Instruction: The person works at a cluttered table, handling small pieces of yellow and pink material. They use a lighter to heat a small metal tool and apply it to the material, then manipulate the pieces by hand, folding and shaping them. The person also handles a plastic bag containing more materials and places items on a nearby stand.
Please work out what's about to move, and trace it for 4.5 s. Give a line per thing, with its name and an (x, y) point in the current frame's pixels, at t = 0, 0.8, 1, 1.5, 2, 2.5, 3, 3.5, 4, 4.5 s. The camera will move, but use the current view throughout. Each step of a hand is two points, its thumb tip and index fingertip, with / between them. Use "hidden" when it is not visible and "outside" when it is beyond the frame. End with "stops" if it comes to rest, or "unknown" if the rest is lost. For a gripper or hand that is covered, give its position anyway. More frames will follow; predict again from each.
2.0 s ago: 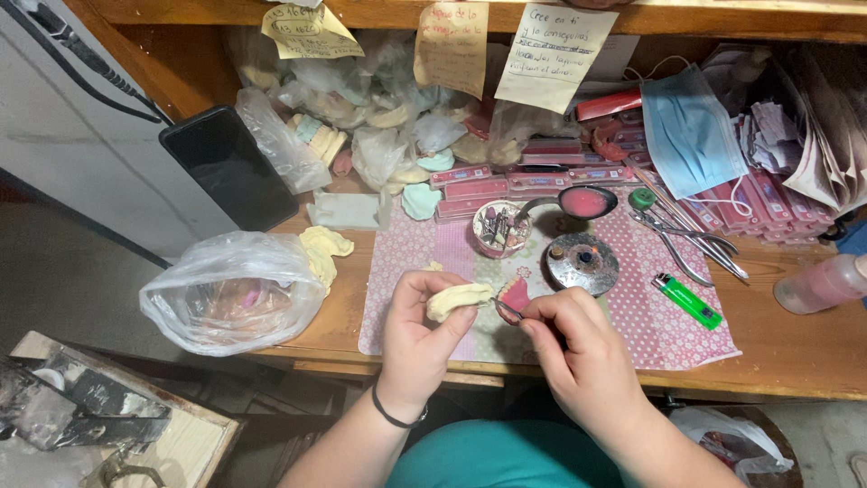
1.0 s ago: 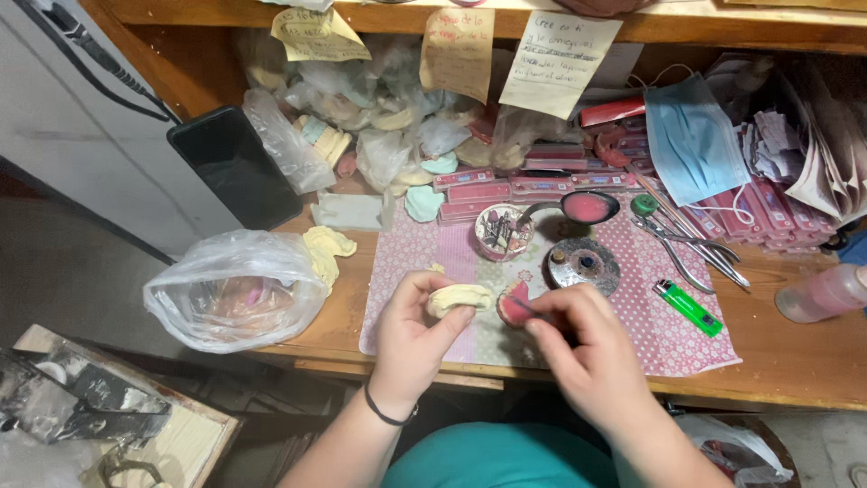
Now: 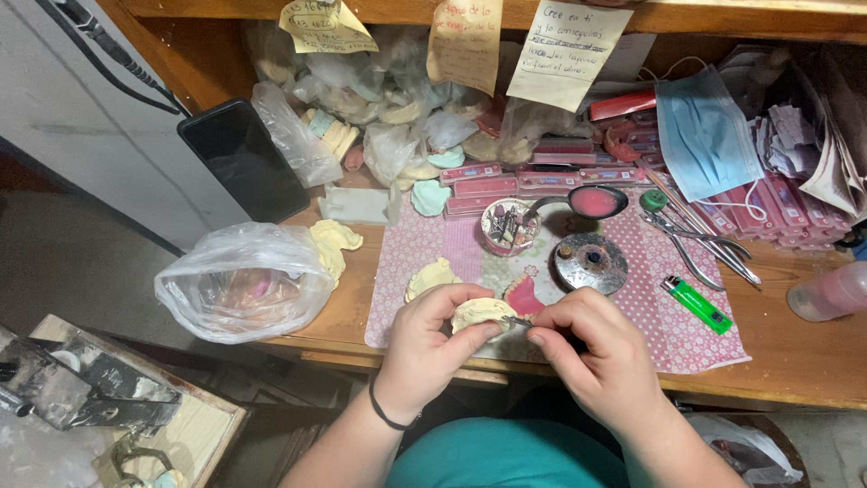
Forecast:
right hand: (536, 333)/(539, 329) (533, 331)/(536, 336) (534, 333)/(538, 338) (536, 332)/(541, 338) (534, 339)/(537, 322) (549, 332)/(539, 315) (541, 335)/(536, 322) (533, 329)/(532, 317) stops

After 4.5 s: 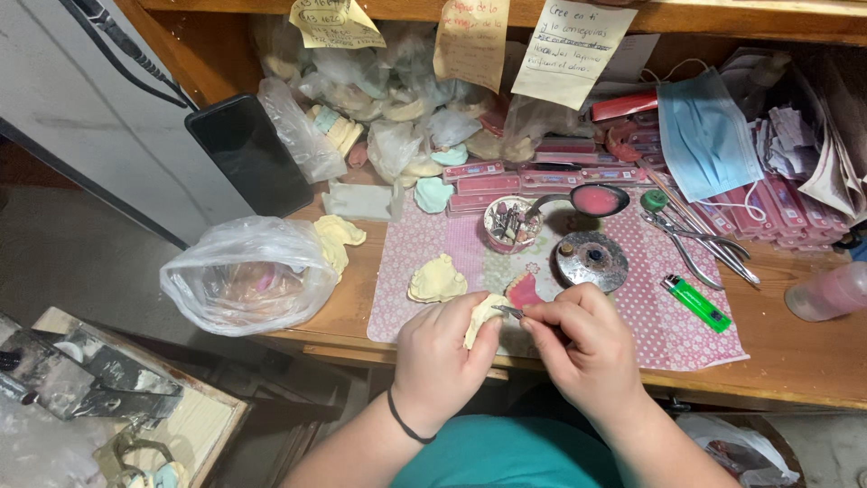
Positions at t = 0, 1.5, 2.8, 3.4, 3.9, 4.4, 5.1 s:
yellow plaster dental cast: (485, 316) (481, 292) (484, 298) (476, 297) (476, 296) (479, 298) (445, 305)
thin metal carving tool: (512, 312) (516, 309) (498, 310) (499, 314) (500, 303) (504, 296) (668, 291)
left hand: (493, 322)/(484, 299) (462, 286)/(497, 256) (466, 278)/(496, 279) (454, 280)/(491, 276) (451, 278)/(488, 276) (459, 277)/(500, 277) (436, 292)/(463, 274)
right hand: (530, 322)/(528, 312) (528, 315)/(537, 314) (513, 314)/(521, 319) (512, 317)/(523, 321) (514, 308)/(520, 316) (516, 303)/(522, 303) (699, 323)/(690, 297)

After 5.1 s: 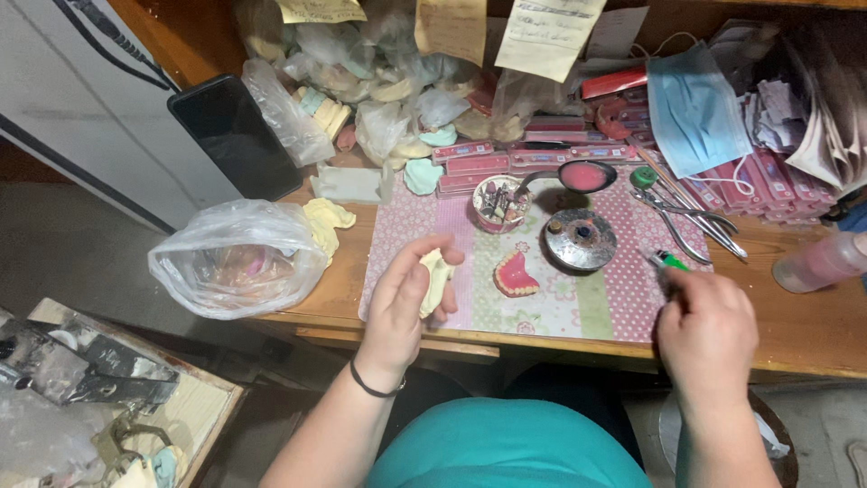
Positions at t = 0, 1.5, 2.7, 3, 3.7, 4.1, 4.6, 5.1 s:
yellow plaster dental cast: (433, 281) (418, 280) (437, 260) (460, 251) (458, 244) (474, 263) (481, 271) (496, 296)
thin metal carving tool: (656, 264) (679, 297) stops
pink full denture: (515, 277) (515, 277) (629, 272) (518, 279) (459, 253) (473, 275) (479, 286) (496, 275)
left hand: (423, 267)/(451, 250) (388, 248)/(443, 256) (414, 224)/(450, 228) (442, 224)/(480, 225) (482, 268)/(464, 218) (476, 288)/(479, 252) (470, 282)/(475, 257) (480, 275)/(473, 225)
right hand: (687, 296)/(678, 271) (493, 345)/(507, 284) (624, 293)/(647, 302) (530, 309)/(532, 294) (465, 278)/(469, 275) (481, 280)/(486, 245) (492, 295)/(496, 259) (509, 266)/(508, 235)

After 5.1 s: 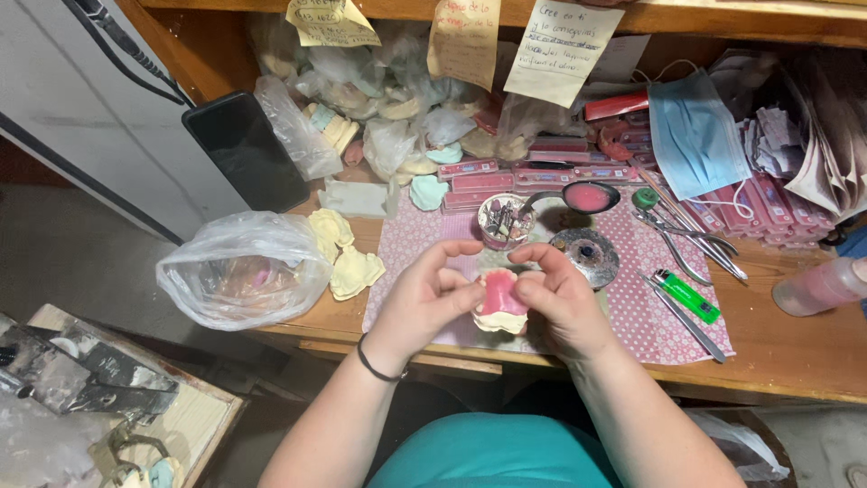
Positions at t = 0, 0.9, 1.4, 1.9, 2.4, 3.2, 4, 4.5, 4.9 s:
yellow plaster dental cast: (500, 314) (510, 293) (510, 281) (540, 274) (241, 309) hidden (284, 298) stops
pink full denture: (500, 294) (502, 304) (470, 281) (453, 306) (443, 311) stops
open clear plastic bag: (244, 271) (244, 271) (244, 271) (244, 271) (253, 271) (252, 271) (272, 265) (262, 273) (268, 275)
left hand: (484, 294)/(477, 244) (496, 289)/(510, 266) (499, 312)/(481, 247) (456, 332)/(441, 276) (216, 307)/(199, 271) (199, 326)/(188, 266) (215, 308)/(215, 285) (221, 309)/(214, 268) (234, 306)/(235, 276)
right hand: (513, 285)/(511, 254) (533, 270)/(483, 270) (539, 272)/(502, 245) (537, 278)/(548, 241) (263, 313)/(245, 295) (283, 239)/(280, 217) (235, 260)/(252, 247) (263, 296)/(270, 281) (427, 281)/(442, 269)

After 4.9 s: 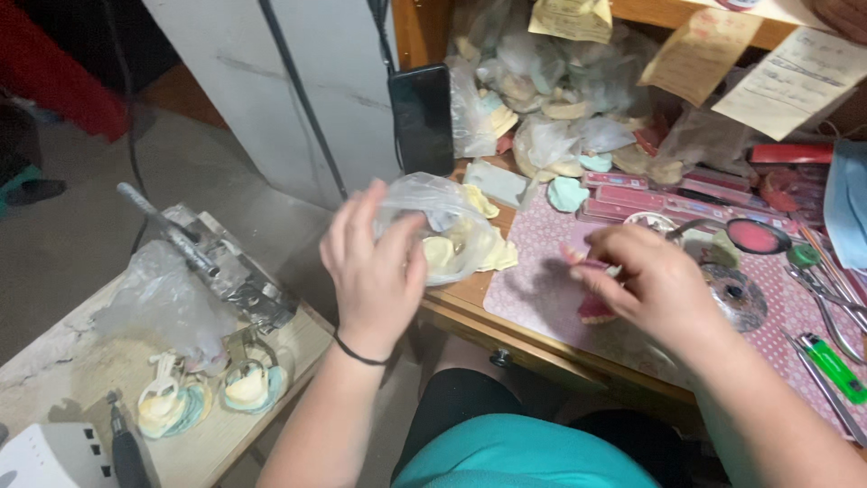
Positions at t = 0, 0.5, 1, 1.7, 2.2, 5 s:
open clear plastic bag: (433, 228) (387, 224) stops
pink U-shaped partial denture: (585, 263) (562, 268) (555, 282) (552, 287) (555, 284) (553, 278)
left hand: (407, 245)/(417, 219) (465, 274)/(463, 213) (455, 267)/(447, 212) (458, 280)/(454, 230) (479, 311)/(497, 282) (171, 424)/(148, 380)
right hand: (579, 272)/(597, 265) (574, 282)/(573, 270) (574, 289)/(564, 270) (578, 295)/(568, 243) (582, 297)/(567, 247) unknown

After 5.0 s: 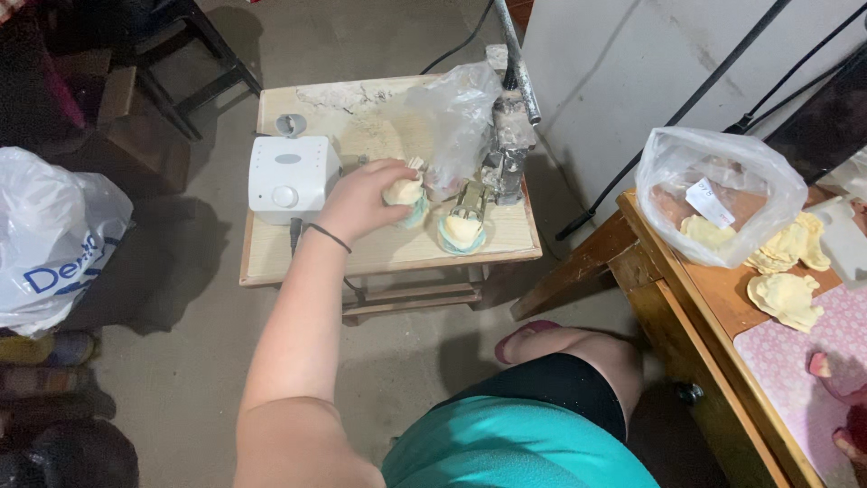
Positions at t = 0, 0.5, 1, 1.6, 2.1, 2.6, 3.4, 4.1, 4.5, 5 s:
pale dental articulator with casts: (405, 194) (413, 219) (411, 217) (408, 200) (407, 194) (403, 194) (415, 180) stops
brass dental articulator with casts: (465, 222) (465, 222) (465, 222) (465, 222) (465, 222) (465, 222) (472, 223) (473, 206) (470, 211) (464, 217)
left hand: (406, 210)/(414, 167) (431, 174)/(417, 156) (419, 173)/(409, 159) (414, 143)/(397, 134) (407, 148)/(385, 132) (391, 150)/(377, 134) (473, 257)/(482, 198) (486, 177)/(486, 162) (478, 197)/(482, 172) (473, 234)/(480, 193)

